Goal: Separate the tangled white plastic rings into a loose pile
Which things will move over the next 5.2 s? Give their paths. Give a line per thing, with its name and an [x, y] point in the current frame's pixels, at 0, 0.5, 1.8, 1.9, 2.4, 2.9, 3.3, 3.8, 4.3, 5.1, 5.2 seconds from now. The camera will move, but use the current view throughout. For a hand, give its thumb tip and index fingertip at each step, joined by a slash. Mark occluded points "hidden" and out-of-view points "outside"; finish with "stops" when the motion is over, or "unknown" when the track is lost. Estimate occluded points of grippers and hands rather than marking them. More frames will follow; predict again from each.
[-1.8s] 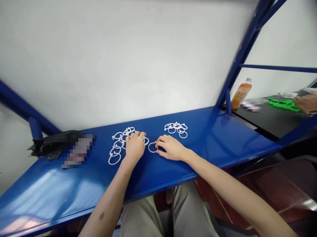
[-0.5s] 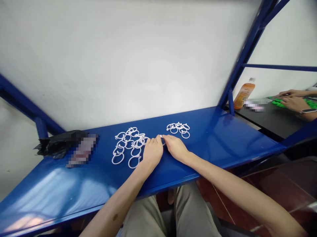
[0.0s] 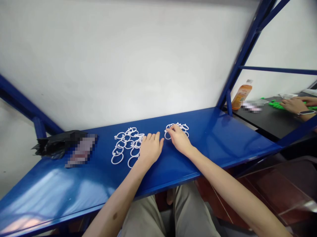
white plastic ring: hidden hidden [156, 138] [156, 138] [161, 136] [164, 135] [164, 135] [162, 142] [180, 129] hidden hidden
left hand: [162, 139]/[159, 132] [143, 138]/[142, 135] [156, 134]/[155, 132] [155, 135]/[155, 132] [153, 137]/[154, 135] [151, 137]/[153, 133] [158, 135]/[161, 134] [158, 137]/[162, 139] [154, 138]/[153, 134] [153, 139]/[152, 142] [153, 138]/[152, 140]
right hand: [171, 133]/[166, 130] [179, 129]/[177, 129] [159, 146]/[160, 144] [160, 144]/[159, 143] [165, 135]/[159, 131] [167, 134]/[161, 132] [166, 133]/[165, 129] [164, 139]/[161, 142] [180, 125]/[177, 125] [176, 128]/[174, 126] [169, 132]/[169, 130]

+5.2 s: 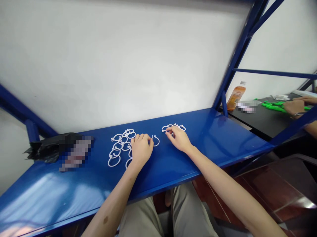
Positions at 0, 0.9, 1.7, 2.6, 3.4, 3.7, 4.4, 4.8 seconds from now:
white plastic ring: [156, 141] [158, 141] [176, 131] hidden hidden hidden hidden hidden
white plastic ring: hidden hidden hidden [147, 138] [161, 144] [160, 141] [159, 147] [166, 136]
left hand: [151, 139]/[150, 142] [155, 139]/[156, 141] [146, 141]/[147, 136] [148, 138]/[149, 136] [159, 141]/[161, 138] [157, 140]/[158, 138] [158, 144]/[159, 145] [152, 137]/[152, 136]
right hand: [167, 133]/[166, 131] [161, 139]/[160, 141] [172, 128]/[171, 128] [172, 129]/[171, 130] [162, 140]/[161, 140] [161, 141]/[162, 142] [162, 144]/[161, 147] [167, 133]/[166, 133]

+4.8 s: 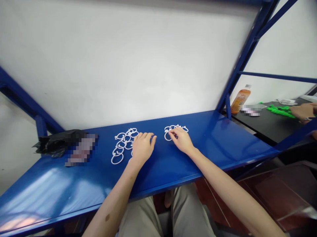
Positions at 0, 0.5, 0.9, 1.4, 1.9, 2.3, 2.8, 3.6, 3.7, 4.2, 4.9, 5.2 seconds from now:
white plastic ring: hidden [154, 148] [155, 147] [158, 139] [157, 142] [169, 130] hidden hidden hidden hidden hidden hidden
white plastic ring: hidden hidden hidden hidden hidden hidden hidden [156, 140] [156, 140] [157, 141] [160, 137] [162, 135]
left hand: [155, 137]/[154, 136] [154, 142]/[155, 141] [152, 143]/[154, 142] [156, 136]/[155, 132] [156, 138]/[159, 139] [154, 137]/[153, 134] [152, 142]/[151, 139] [155, 137]/[154, 137] [155, 136]/[154, 136] [157, 137]/[156, 137] [163, 144]/[159, 147] [163, 144]/[160, 142]
right hand: [170, 133]/[168, 134] [174, 124]/[174, 125] [174, 127]/[173, 128] [160, 138]/[158, 138] [160, 141]/[157, 142] [169, 129]/[168, 127] [172, 128]/[171, 129] [157, 141]/[156, 139] [159, 139]/[158, 137] [159, 139]/[159, 141] [163, 135]/[162, 135] [164, 133]/[163, 134]

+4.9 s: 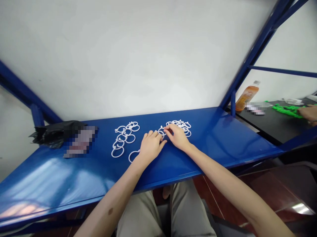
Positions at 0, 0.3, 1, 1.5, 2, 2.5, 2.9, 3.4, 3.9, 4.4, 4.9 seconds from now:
white plastic ring: [162, 132] [164, 130] [170, 127] [176, 126] hidden hidden hidden hidden hidden hidden hidden
white plastic ring: hidden hidden [169, 133] [160, 137] [157, 139] [159, 138] [161, 134] [161, 137] [185, 119] [191, 123] [191, 128]
white plastic ring: [134, 156] [134, 156] [134, 156] [134, 156] [134, 156] [134, 156] [134, 156] [134, 156] [134, 156] [136, 155] [156, 142]
left hand: [164, 139]/[161, 142] [164, 139]/[161, 137] [166, 137]/[168, 137] [162, 137]/[158, 140] [155, 137]/[153, 137] [156, 134]/[155, 135] [159, 130]/[158, 130] [160, 133]/[158, 134] [151, 136]/[154, 133] [139, 149]/[143, 148] [155, 138]/[156, 138]
right hand: [165, 130]/[164, 131] [166, 129]/[165, 129] [170, 125]/[169, 126] [177, 124]/[175, 125] [175, 128]/[172, 126] [175, 126]/[172, 125] [162, 133]/[160, 133] [163, 136]/[157, 135] [186, 117]/[184, 114] [193, 123]/[193, 125] [191, 126]/[191, 128]

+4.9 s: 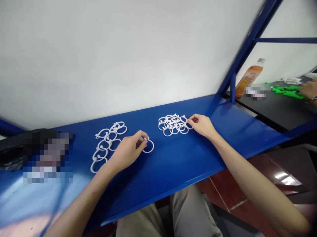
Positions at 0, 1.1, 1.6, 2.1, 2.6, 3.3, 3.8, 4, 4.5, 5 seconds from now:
white plastic ring: [148, 146] [150, 147] [149, 142] [143, 136] [145, 142] [181, 109] [185, 116] hidden hidden hidden
white plastic ring: hidden hidden hidden hidden hidden hidden hidden [125, 127] [135, 132] [141, 137]
left hand: [146, 141]/[148, 140] [150, 142]/[149, 139] [149, 139]/[146, 137] [142, 133]/[139, 130] [145, 139]/[141, 140] [127, 131]/[121, 126] [122, 131]/[123, 133] [123, 130]/[123, 133] [130, 129]/[130, 130] [128, 131]/[129, 132]
right hand: [189, 120]/[189, 123] [192, 120]/[190, 119] [178, 119]/[176, 118] [147, 136]/[145, 128] [148, 138]/[145, 141] [183, 107]/[179, 104] [184, 113]/[182, 112] [185, 112]/[183, 112] [159, 117]/[156, 116] [143, 141]/[143, 141]

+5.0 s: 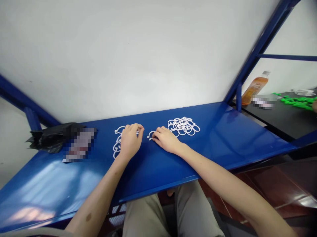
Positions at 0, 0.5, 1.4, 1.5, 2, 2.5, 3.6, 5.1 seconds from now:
white plastic ring: [152, 136] [153, 135] [175, 118] [181, 115] [184, 119] hidden hidden hidden
white plastic ring: hidden hidden [143, 137] [144, 137] [144, 138] [150, 136] [154, 137] hidden
white plastic ring: hidden hidden [139, 130] [139, 130] [139, 130] [145, 131] hidden [151, 139]
left hand: [143, 129]/[143, 130] [150, 132]/[152, 132] [144, 134]/[144, 131] [143, 134]/[144, 133] [143, 135]/[143, 136] [147, 133]/[145, 136] [151, 134]/[152, 136] [149, 135]/[150, 133]
right hand: [153, 139]/[153, 139] [155, 131]/[155, 135] [175, 118]/[172, 118] [180, 115]/[178, 115] [183, 116]/[181, 117] [150, 136]/[151, 138] [156, 136]/[154, 137] [159, 134]/[157, 132]

